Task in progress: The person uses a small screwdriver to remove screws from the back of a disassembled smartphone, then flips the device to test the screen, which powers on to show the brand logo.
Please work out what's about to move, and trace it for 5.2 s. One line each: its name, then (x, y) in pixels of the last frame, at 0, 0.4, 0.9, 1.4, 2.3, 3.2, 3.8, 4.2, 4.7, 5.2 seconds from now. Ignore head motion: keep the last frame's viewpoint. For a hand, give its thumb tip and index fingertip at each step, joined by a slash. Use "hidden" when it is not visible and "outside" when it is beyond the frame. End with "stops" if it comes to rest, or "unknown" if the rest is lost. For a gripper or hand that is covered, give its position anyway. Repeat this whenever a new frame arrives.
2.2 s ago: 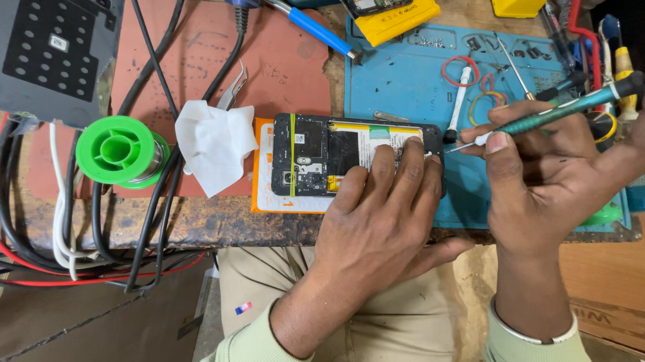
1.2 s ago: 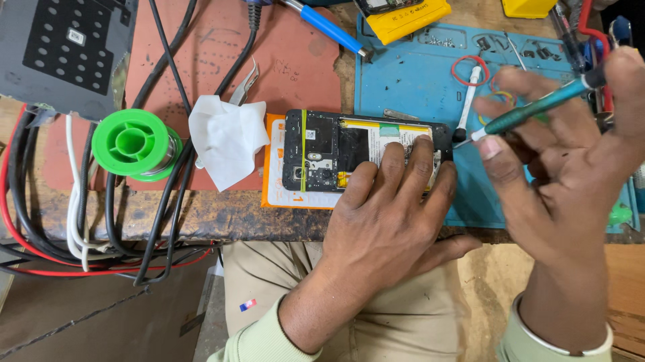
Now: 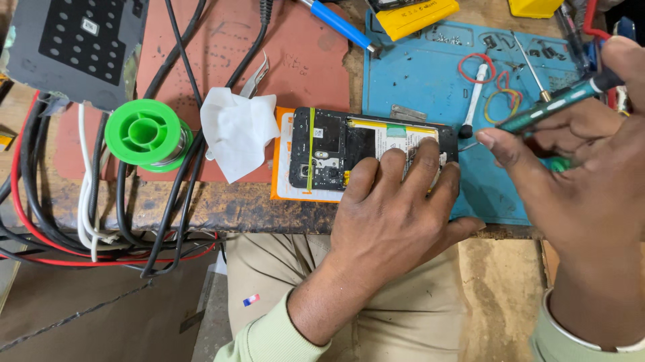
green precision screwdriver: (542, 112) (584, 47) (488, 28) (590, 69) (545, 126) (544, 137) (539, 141) (531, 133) (540, 137) (544, 133)
left hand: (471, 225)/(443, 164) (473, 223)/(443, 166) (481, 220)/(443, 167) (476, 219)/(438, 160) (472, 218)/(433, 167) (471, 218)/(434, 164) (457, 204)/(434, 168) stops
right hand: (493, 140)/(607, 60) (506, 80)/(632, 1) (475, 52)/outside (557, 99)/outside (515, 151)/(612, 113) (507, 166)/(632, 130) (510, 160)/(605, 109) (499, 158)/(613, 100) (508, 153)/(618, 98) (511, 152)/(625, 99)

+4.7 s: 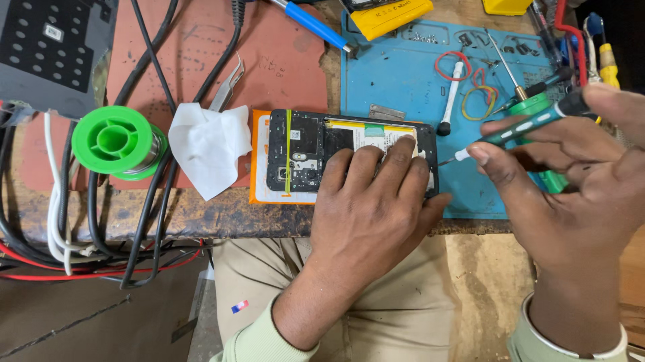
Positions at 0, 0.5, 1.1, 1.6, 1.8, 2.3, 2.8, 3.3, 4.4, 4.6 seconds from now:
green precision screwdriver: (514, 132) (519, 128) (467, 15) (455, 21) (454, 21) (565, 82) (530, 154) (537, 159) (548, 184) (559, 173)
left hand: (440, 204)/(414, 167) (439, 203)/(415, 163) (440, 202)/(414, 168) (439, 204)/(415, 166) (441, 203)/(414, 167) (439, 203)/(412, 158) (440, 207)/(410, 145) (439, 209)/(427, 175) (429, 199)/(427, 187) (437, 211)/(424, 167)
right hand: (485, 149)/(584, 92) (489, 148)/(593, 93) (459, 49)/outside (442, 34)/outside (445, 37)/outside (548, 99)/(638, 61) (515, 163)/(601, 134) (525, 172)/(615, 148) (496, 199)/(637, 172) (490, 179)/(552, 154)

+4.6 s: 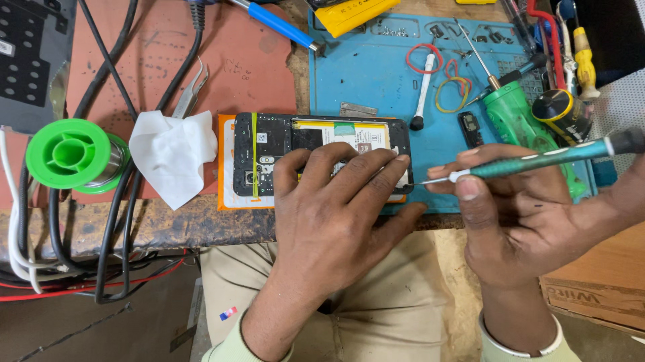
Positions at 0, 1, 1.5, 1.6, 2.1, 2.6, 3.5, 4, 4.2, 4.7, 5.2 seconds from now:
green precision screwdriver: (531, 162) (502, 164) (472, 170) (471, 176) (478, 166) (457, 156) (465, 161) (472, 156) (472, 156) (468, 150) (409, 23)
right hand: (465, 172)/(524, 143) (449, 184)/(593, 136) (444, 194)/(560, 147) (447, 195)/(548, 140) (443, 182)/(548, 122) (435, 189)/(520, 113) (436, 183)/(526, 115) (441, 179)/(541, 109) (443, 184)/(537, 107) (442, 176)/(547, 95) (393, 54)/outside

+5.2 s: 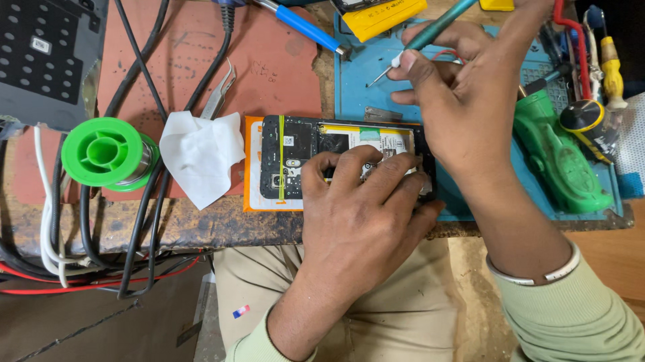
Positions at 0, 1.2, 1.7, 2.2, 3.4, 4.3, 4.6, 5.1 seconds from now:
green precision screwdriver: (435, 29) (509, 122) (515, 130) (543, 150) (516, 125) (478, 107) (488, 107) (479, 98)
left hand: (433, 209)/(420, 181) (429, 181)/(403, 156) (413, 179)/(405, 171) (414, 184)/(413, 168) (436, 208)/(404, 185) (447, 234)/(409, 173) (404, 203)/(407, 173) (407, 198)/(407, 177)
right hand: (418, 60)/outside (493, 138)/(590, 71) (497, 147)/(614, 88) (483, 158)/(531, 142) (469, 152)/(629, 107) (445, 143)/(552, 64) (451, 136)/(555, 58) (451, 137)/(548, 61)

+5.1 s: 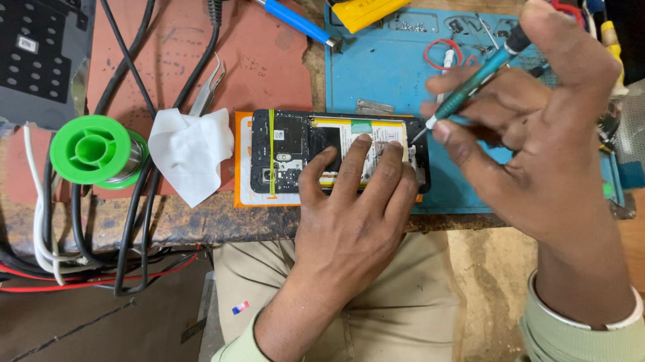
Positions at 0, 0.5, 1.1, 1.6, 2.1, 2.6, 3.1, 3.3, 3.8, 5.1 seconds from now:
green precision screwdriver: (471, 86) (476, 92) (468, 88) (453, 9) (439, 3) (452, 0) (529, 186) (529, 192) (528, 173) (525, 153)
left hand: (402, 191)/(401, 170) (403, 194)/(401, 170) (404, 194)/(402, 169) (407, 194)/(402, 170) (407, 192)/(403, 170) (403, 206)/(406, 174) (412, 192)/(380, 165) (400, 187)/(384, 169) (394, 191)/(389, 177) (403, 210)/(406, 193)
right hand: (444, 128)/(538, 46) (439, 124)/(539, 37) (433, 125)/(522, 27) (458, 40)/outside (445, 25)/outside (451, 26)/outside (508, 182)/(599, 174) (501, 192)/(584, 183) (479, 182)/(596, 151) (502, 171)/(618, 109)

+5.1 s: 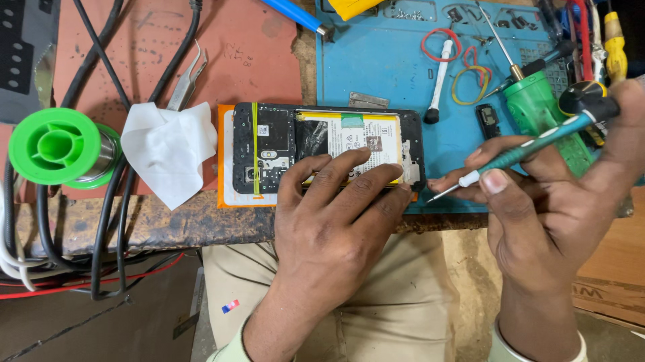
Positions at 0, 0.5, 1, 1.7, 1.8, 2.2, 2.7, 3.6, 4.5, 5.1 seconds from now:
green precision screwdriver: (524, 151) (528, 187) (513, 189) (508, 182) (509, 181) (526, 166) (519, 168) (504, 170) (514, 154) (516, 155)
left hand: (397, 210)/(400, 192) (406, 212)/(400, 198) (412, 211)/(404, 195) (415, 214)/(406, 193) (415, 215)/(405, 192) (431, 228)/(408, 185) (432, 228)/(407, 185) (410, 200)/(405, 185) stops
right hand: (500, 169)/(622, 105) (494, 200)/(595, 190) (497, 198)/(487, 199) (465, 186)/(469, 187) (465, 189)/(469, 187) (495, 163)/(492, 164) (476, 167)/(502, 165) (454, 179)/(476, 153) (463, 165)/(488, 144) (468, 175)/(495, 152)

